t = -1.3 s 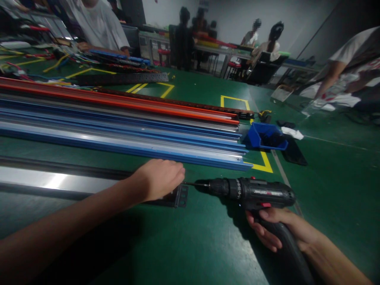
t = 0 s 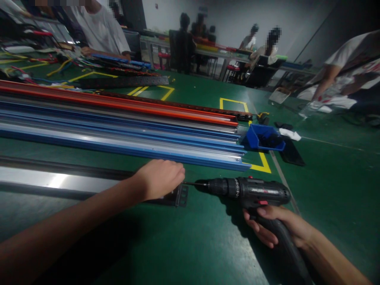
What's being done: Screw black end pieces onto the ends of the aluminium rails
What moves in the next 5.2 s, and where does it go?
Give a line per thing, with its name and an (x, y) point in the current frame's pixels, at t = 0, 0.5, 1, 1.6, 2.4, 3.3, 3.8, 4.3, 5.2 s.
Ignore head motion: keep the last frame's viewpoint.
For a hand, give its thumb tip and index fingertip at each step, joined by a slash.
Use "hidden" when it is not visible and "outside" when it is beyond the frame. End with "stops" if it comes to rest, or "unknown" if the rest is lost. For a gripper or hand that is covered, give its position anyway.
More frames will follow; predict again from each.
black and silver aluminium rail: (82, 183) (82, 183) (84, 183) (85, 183) (86, 183) (81, 182) (76, 183) (67, 183) (58, 181)

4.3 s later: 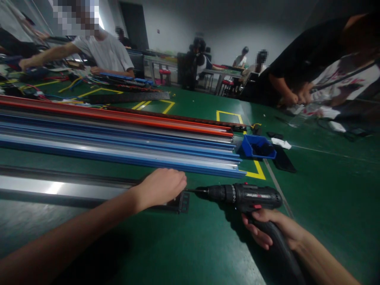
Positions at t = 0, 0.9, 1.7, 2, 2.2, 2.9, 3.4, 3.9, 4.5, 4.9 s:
black and silver aluminium rail: (81, 191) (73, 189) (78, 190) stops
right hand: (254, 214)/(245, 222) (253, 214)/(242, 221) (255, 215)/(243, 222) (255, 215)/(242, 221) (254, 215)/(237, 217) (254, 214)/(238, 218) (255, 215)/(246, 224) (255, 216)/(247, 224) (255, 215)/(244, 222) (255, 215)/(243, 221)

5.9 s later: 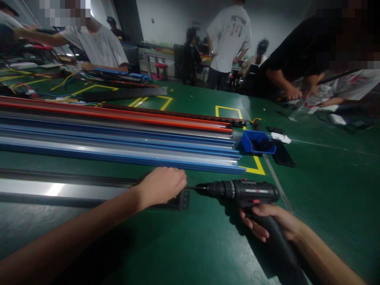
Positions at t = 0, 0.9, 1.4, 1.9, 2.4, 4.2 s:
black cordless drill: (249, 194) (251, 194) (250, 194) (250, 194) (255, 202) (308, 243)
black and silver aluminium rail: (81, 192) (82, 191) (81, 191) (76, 191) (56, 195) outside
left hand: (178, 182)/(178, 183) (178, 181)/(178, 183) (177, 182)/(179, 183) (179, 181)/(179, 183) (187, 170)/(181, 176) (81, 193)/(94, 172)
right hand: (254, 210)/(243, 216) (253, 210)/(245, 218) (253, 210)/(245, 217) (253, 208)/(241, 216) (255, 210)/(241, 213) (303, 240)/(287, 217)

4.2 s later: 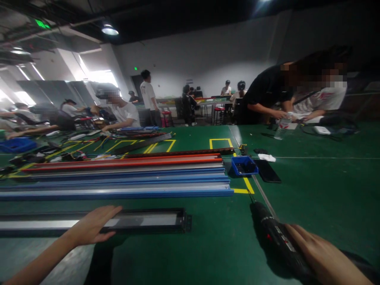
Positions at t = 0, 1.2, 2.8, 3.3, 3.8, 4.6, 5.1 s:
black cordless drill: (284, 247) (294, 263) stops
black and silver aluminium rail: (65, 225) (67, 226) (93, 227) (111, 225) (117, 228) (121, 227) (124, 226)
left hand: (113, 227)/(121, 209) (112, 231)/(122, 213) (82, 231)/(91, 216) (107, 234)/(114, 214) unknown
right hand: (296, 253)/(278, 231) (262, 247)/(248, 216) (193, 245)/(194, 216) (221, 242)/(219, 217) (233, 240)/(230, 219) (231, 242)/(230, 216) (233, 246)/(230, 219)

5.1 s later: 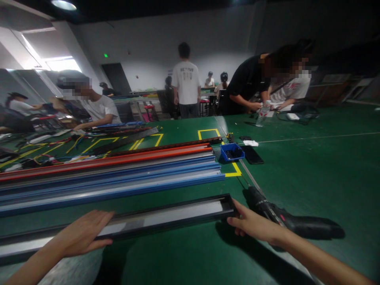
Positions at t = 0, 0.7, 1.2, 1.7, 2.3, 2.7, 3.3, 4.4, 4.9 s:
black and silver aluminium rail: (118, 226) (111, 226) (102, 227) stops
blue aluminium rail: (110, 194) (110, 194) (110, 194) (107, 192) (105, 196) (110, 198) (115, 203) (124, 206) (132, 204)
left hand: (108, 238)/(114, 217) (115, 208)/(117, 190) (115, 207)/(117, 190) (115, 205)/(117, 191) (115, 205)/(115, 196) (115, 205)/(113, 203) (114, 205)/(111, 208) (112, 207)/(111, 209) (117, 198)/(114, 196)
right hand: (227, 221)/(223, 200) (233, 208)/(232, 206) (221, 176)/(220, 167) (207, 183)/(211, 169) (207, 187)/(211, 172) (209, 189)/(212, 176) (210, 194)/(213, 180) (224, 227)/(212, 190) unknown

